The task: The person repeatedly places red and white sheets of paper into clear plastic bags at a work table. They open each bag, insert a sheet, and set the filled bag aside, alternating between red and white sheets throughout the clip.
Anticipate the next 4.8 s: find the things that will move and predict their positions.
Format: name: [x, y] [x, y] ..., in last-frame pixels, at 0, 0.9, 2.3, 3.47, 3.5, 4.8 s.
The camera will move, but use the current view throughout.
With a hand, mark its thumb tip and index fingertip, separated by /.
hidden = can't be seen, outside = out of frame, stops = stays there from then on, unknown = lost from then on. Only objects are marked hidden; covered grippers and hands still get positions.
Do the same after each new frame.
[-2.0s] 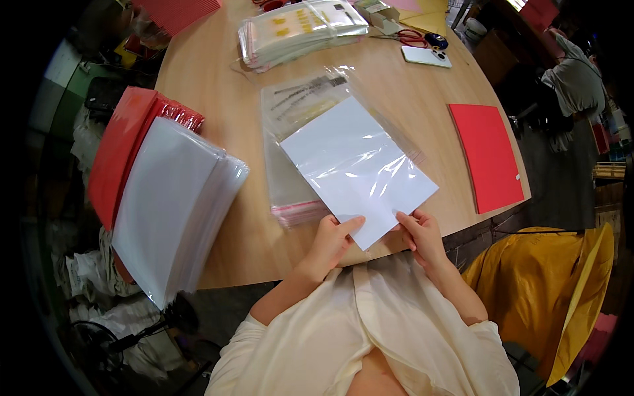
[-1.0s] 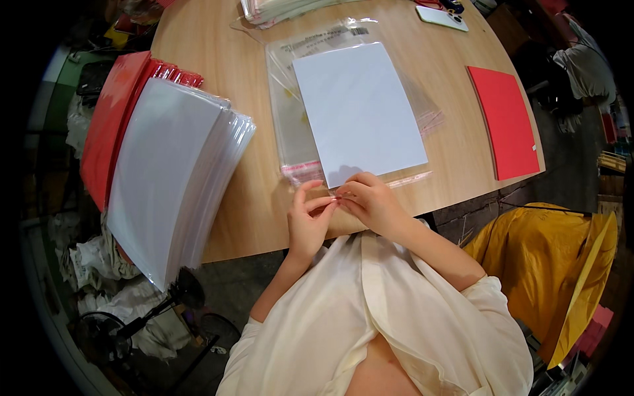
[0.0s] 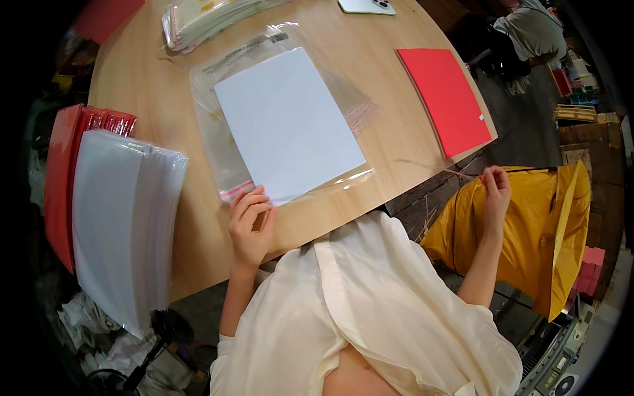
white paper in clear plastic bag: [289, 125] [287, 124] [286, 123] [281, 92] [273, 91] [115, 227]
left hand: [270, 209]/[268, 208] [264, 204]/[259, 207] [244, 169]/[237, 162] [273, 157]/[269, 146] [261, 163]/[257, 149] [93, 300]/[83, 300]
right hand: [484, 174]/[484, 174] [365, 154]/[369, 152] [332, 176]/[329, 146] [384, 152]/[376, 120] [393, 146]/[385, 116] [316, 160]/[308, 138]

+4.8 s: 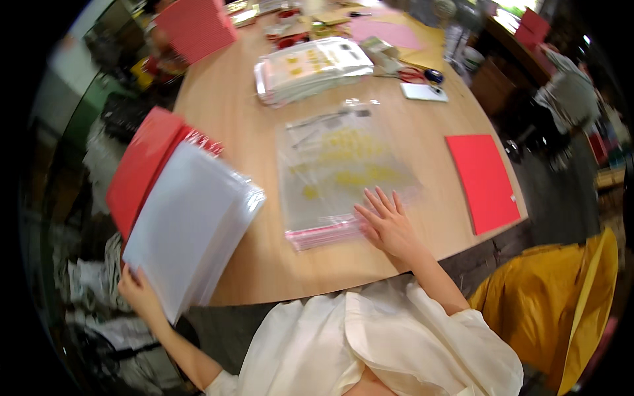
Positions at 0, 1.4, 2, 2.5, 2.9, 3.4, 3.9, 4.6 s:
red paper sheets: [484, 182] [484, 170] [485, 170] [484, 169] [486, 171] [443, 200] [361, 262] [365, 250]
small white paper tag: [513, 198] [511, 194] [511, 193] [511, 192] [512, 192] [479, 209] [431, 230] [431, 230]
left hand: [134, 272]/[123, 267] [457, 206]/[459, 188] [460, 212]/[464, 194] [476, 209]/[477, 192] [485, 204]/[485, 186] [421, 169]/[416, 152] [305, 205]/[300, 186] [305, 230]/[295, 223]
right hand: [367, 225]/[364, 206] [481, 197]/[479, 195] [481, 197]/[480, 194] [476, 208]/[481, 194] [499, 221]/[503, 207] [481, 249]/[481, 239] [426, 289]/[424, 277] [412, 269]/[410, 250]

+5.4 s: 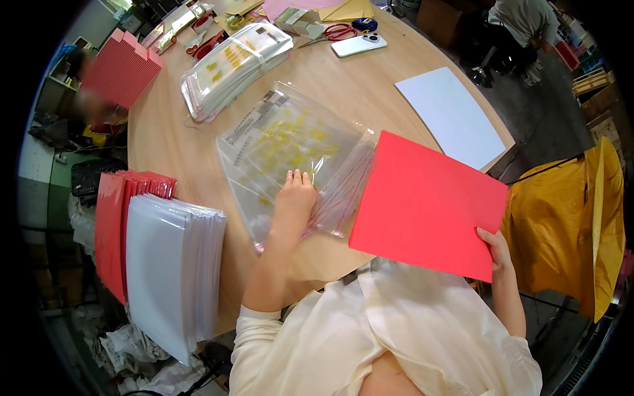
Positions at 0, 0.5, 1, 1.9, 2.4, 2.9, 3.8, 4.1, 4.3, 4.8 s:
red paper sheets: [429, 206] [405, 215] [393, 231] [397, 207] [396, 208] [397, 204] [387, 202] [392, 202] [404, 201] [409, 206]
clear plastic bag with yellow print: [302, 153] [299, 157] [301, 157] [295, 161] [295, 160] [292, 161] [285, 164] [281, 169] [290, 171] [298, 174]
left hand: [310, 191]/[303, 174] [304, 192]/[303, 183] [310, 195]/[308, 194] [306, 218]/[297, 208] [316, 226]/[284, 215] [316, 226]/[290, 218] [314, 213]/[290, 201] [318, 216]/[298, 200] [331, 229]/[319, 209] [381, 186]/[368, 148]
right hand: [478, 228]/[473, 213] [453, 225]/[447, 218] [445, 231]/[438, 222] [440, 227]/[437, 218] [440, 227]/[438, 219] [439, 227]/[438, 218] [434, 223]/[432, 212] [439, 220]/[436, 211] [447, 220]/[444, 210] [452, 222]/[450, 211]

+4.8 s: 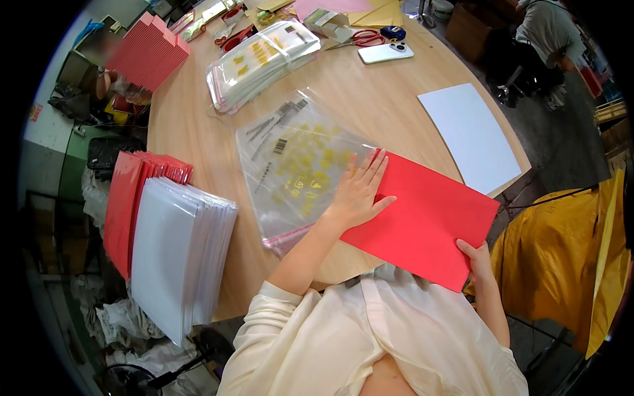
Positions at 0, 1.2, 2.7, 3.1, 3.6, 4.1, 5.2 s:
red paper sheets: [418, 220] [419, 206] [251, 10] [237, 12] [281, 141] [288, 166] [333, 164]
clear plastic bag with yellow print: [312, 176] [315, 167] [290, 162] [279, 161] [282, 144] [288, 169] [335, 167]
left hand: [392, 197]/[384, 157] [376, 261]/[366, 217] [234, 118]/[228, 107] [222, 113]/[220, 101] [226, 107]/[217, 86] [228, 111]/[222, 86] [331, 242]/[324, 229]
right hand: [459, 240]/[458, 230] [459, 230]/[457, 221] [336, 84]/[343, 33] [330, 67]/[338, 2] [322, 73]/outside [317, 112]/[245, 32] [359, 231]/[362, 231]

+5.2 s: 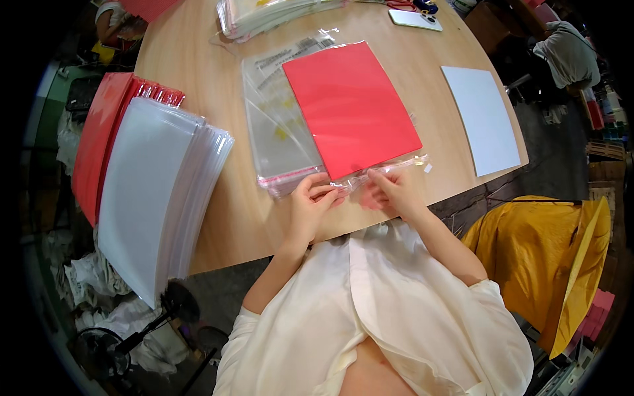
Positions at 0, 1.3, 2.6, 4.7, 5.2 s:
red paper sheets: [352, 108] [351, 111] [344, 108] [173, 133] [109, 184]
clear plastic bag with yellow print: [353, 111] [352, 115] [344, 108] [173, 133] [109, 184]
thin adhesive backing strip: [381, 172] [461, 174] hidden hidden hidden
left hand: [335, 190]/[327, 175] [319, 184]/[318, 184] [309, 175]/[303, 175] [155, 210]/[146, 197] [85, 245]/[79, 223]
right hand: [368, 182]/[370, 183] [508, 180]/[507, 180] [408, 147]/[413, 142] [280, 182]/[270, 126] [232, 88]/[217, 75]

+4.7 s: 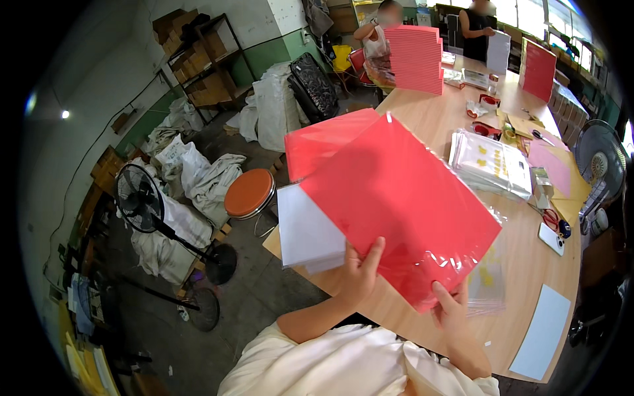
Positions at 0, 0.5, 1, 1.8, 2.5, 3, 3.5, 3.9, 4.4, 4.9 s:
red paper sheets: [398, 206] [349, 188] [335, 191] [344, 145] [360, 143] stops
clear plastic bag with yellow print: [398, 206] [349, 188] [335, 191] [344, 145] [360, 143] stops
white paper sheets: [541, 332] [541, 332] [541, 332] [541, 332] [542, 334] [552, 338] [547, 350] [560, 353] [556, 325] [530, 333]
left hand: [379, 239]/[375, 226] [312, 195]/[312, 178] [261, 166]/[289, 156] [301, 167]/[290, 154] [474, 335]/[484, 331] [544, 296]/[549, 279] [539, 312]/[540, 298] [558, 308]/[555, 297] [550, 267]/[546, 279] [515, 293]/[514, 297]
right hand: [437, 286]/[451, 257] [460, 230]/[452, 212] [414, 177]/[406, 164] [417, 165]/[425, 156] [527, 375]/[528, 382] [521, 369]/[518, 369] [516, 379]/[516, 377] [525, 391]/[528, 387] [519, 365]/[528, 357] [505, 377]/[505, 371]

